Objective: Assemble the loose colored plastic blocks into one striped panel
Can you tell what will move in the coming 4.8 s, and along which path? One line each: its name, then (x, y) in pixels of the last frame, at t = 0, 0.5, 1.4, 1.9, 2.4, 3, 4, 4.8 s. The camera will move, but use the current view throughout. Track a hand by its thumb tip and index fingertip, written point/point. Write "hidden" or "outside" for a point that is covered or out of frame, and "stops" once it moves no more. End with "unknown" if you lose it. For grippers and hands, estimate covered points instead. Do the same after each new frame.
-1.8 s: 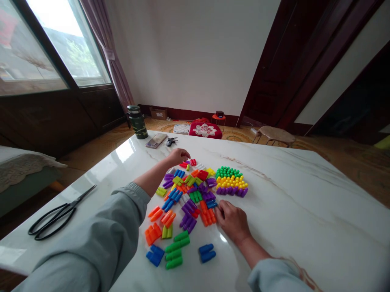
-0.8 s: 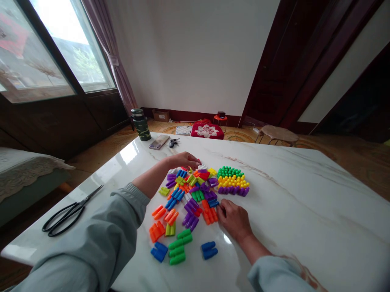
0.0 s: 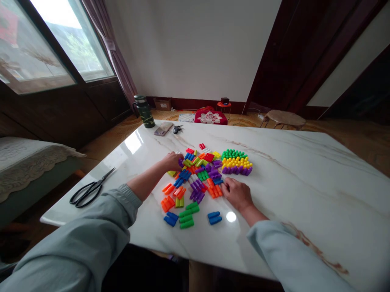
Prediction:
purple plastic block: (181, 162) (186, 162) (185, 171) (191, 177) (200, 174) (201, 180) (210, 163) (228, 175)
left hand: (181, 171)/(183, 161) (189, 171)/(188, 162) (188, 165)/(185, 163) (189, 171)/(193, 169) (197, 173)/(201, 167) (195, 170)/(195, 162) (202, 171)/(198, 166) (206, 183)/(205, 179)
right hand: (224, 185)/(226, 188) (224, 185)/(227, 188) (224, 185)/(226, 187) (226, 185)/(226, 187) (199, 173)/(199, 172) (198, 185)/(200, 177) (215, 166)/(216, 164) (232, 179)/(230, 181)

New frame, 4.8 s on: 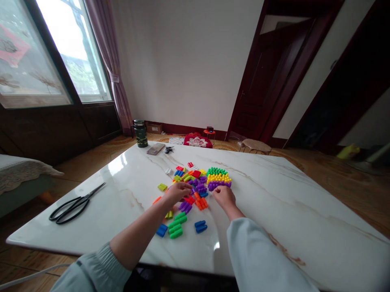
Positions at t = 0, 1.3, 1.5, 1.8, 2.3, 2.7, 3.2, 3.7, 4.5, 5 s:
purple plastic block: (200, 188) (200, 187) (200, 188) (198, 189) (194, 189) (195, 186) (199, 180) (220, 189) (219, 186) hidden
left hand: (194, 193)/(193, 190) (186, 198)/(189, 196) (187, 198)/(189, 197) (187, 197)/(189, 197) (194, 186)/(193, 180) (196, 189)/(194, 184) (194, 182)/(191, 180) (191, 180)/(188, 180) (177, 189)/(183, 181) (178, 193)/(186, 185)
right hand: (215, 192)/(214, 194) (200, 190)/(202, 184) (200, 191)/(202, 185) (200, 190)/(201, 186) (196, 184)/(195, 193) (196, 183)/(194, 191) (204, 180)/(202, 177) (225, 191)/(223, 187) (218, 192)/(215, 192) (196, 193)/(192, 184)

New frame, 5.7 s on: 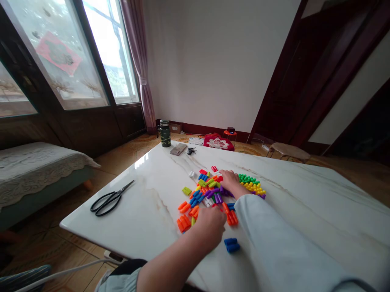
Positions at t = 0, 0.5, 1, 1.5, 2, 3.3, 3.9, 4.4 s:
purple plastic block: (229, 189) (229, 189) (229, 189) (229, 189) (229, 189) (226, 183) (227, 199) (232, 200)
red plastic block: (214, 169) (214, 169) (202, 172) (204, 171) (210, 172) hidden hidden hidden
left hand: (222, 229)/(221, 225) (236, 258)/(231, 246) (242, 261)/(237, 263) (242, 261)/(239, 263) (227, 247)/(225, 236) (218, 228)/(215, 222) (221, 195)/(226, 199) (234, 206)/(227, 204)
right hand: (223, 180)/(219, 173) (218, 192)/(214, 188) (201, 172)/(205, 167) (204, 171)/(205, 170) (208, 176)/(208, 174) (227, 186)/(221, 184) (225, 194)/(224, 192) (229, 205)/(227, 200)

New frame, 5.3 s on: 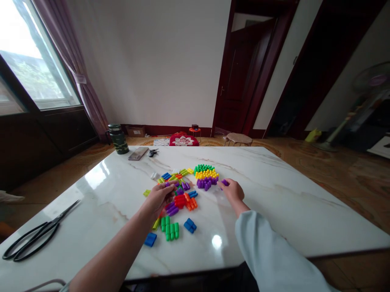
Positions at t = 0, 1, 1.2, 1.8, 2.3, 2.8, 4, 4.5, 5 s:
purple plastic block: (225, 183) (215, 184) (214, 181) (214, 181) (214, 181) (214, 181) hidden hidden hidden
purple plastic block: (172, 210) (172, 210) (172, 210) (172, 210) (172, 210) (173, 208) (182, 184) (214, 178) (219, 188)
left hand: (176, 186)/(178, 182) (172, 186)/(174, 181) (171, 185)/(174, 181) (170, 185)/(171, 180) (166, 179)/(167, 176) (171, 212)/(172, 208) (181, 186)/(182, 184) (178, 187)/(180, 185) (178, 188)/(181, 187)
right hand: (218, 181)/(221, 182) (216, 189)/(213, 188) (214, 191)/(211, 192) (210, 193)/(205, 189) (208, 191)/(204, 190) (190, 197)/(185, 197) (180, 185)/(181, 186) (212, 180)/(210, 177) (225, 188)/(223, 183)

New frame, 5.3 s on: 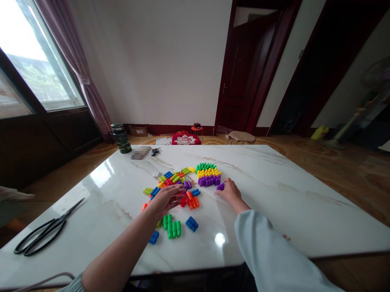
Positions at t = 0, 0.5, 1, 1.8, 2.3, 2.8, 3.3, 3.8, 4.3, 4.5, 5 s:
purple plastic block: (221, 187) (227, 181) (224, 179) stops
purple plastic block: hidden hidden hidden (178, 188) (178, 188) (182, 191) (183, 186) (204, 189) (202, 186) (201, 185) (201, 183)
purple plastic block: hidden hidden hidden (169, 187) (170, 189) (171, 189) (173, 182) (176, 183) stops
left hand: (180, 187)/(183, 186) (180, 187)/(183, 186) (177, 185)/(179, 183) (162, 191)/(169, 183) (168, 193)/(171, 191) (173, 193)/(177, 189) (177, 181)/(174, 182) (179, 180)/(175, 182) (179, 180)/(175, 181) (179, 181)/(176, 182) (180, 184)/(177, 183)
right hand: (216, 191)/(224, 181) (226, 183)/(230, 177) (226, 183)/(227, 176) (196, 189)/(192, 188) (190, 196)/(184, 192) (186, 196)/(181, 185) (183, 189)/(181, 187) (206, 190)/(205, 187) (204, 195)/(200, 192) (204, 194)/(199, 190) (203, 193)/(199, 188)

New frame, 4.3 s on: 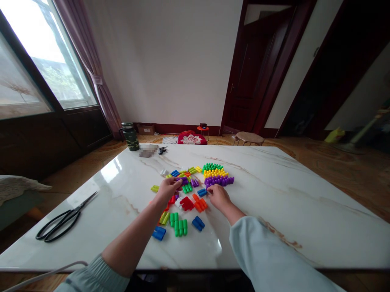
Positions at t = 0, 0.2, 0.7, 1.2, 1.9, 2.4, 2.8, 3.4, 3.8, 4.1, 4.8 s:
purple plastic block: (183, 182) (183, 182) (184, 184) (192, 189) (216, 187) (216, 186) (215, 183) (215, 183) (215, 183) hidden hidden
left hand: (186, 179)/(182, 180) (186, 180)/(183, 181) (187, 183)/(184, 182) (189, 192)/(190, 191) (189, 190)/(190, 189) (184, 186)/(185, 186) (182, 184)/(183, 184) (172, 181)/(175, 180) (177, 185)/(180, 176) (183, 186)/(189, 181) (195, 186)/(199, 184)
right hand: (211, 195)/(206, 192) (210, 194)/(205, 190) (209, 193)/(205, 188) (195, 193)/(191, 189) (219, 191)/(218, 188) (217, 194)/(216, 194) (217, 192)/(216, 189) (216, 192)/(215, 188) (206, 191)/(204, 192) (204, 187)/(202, 186) (211, 186)/(208, 188)

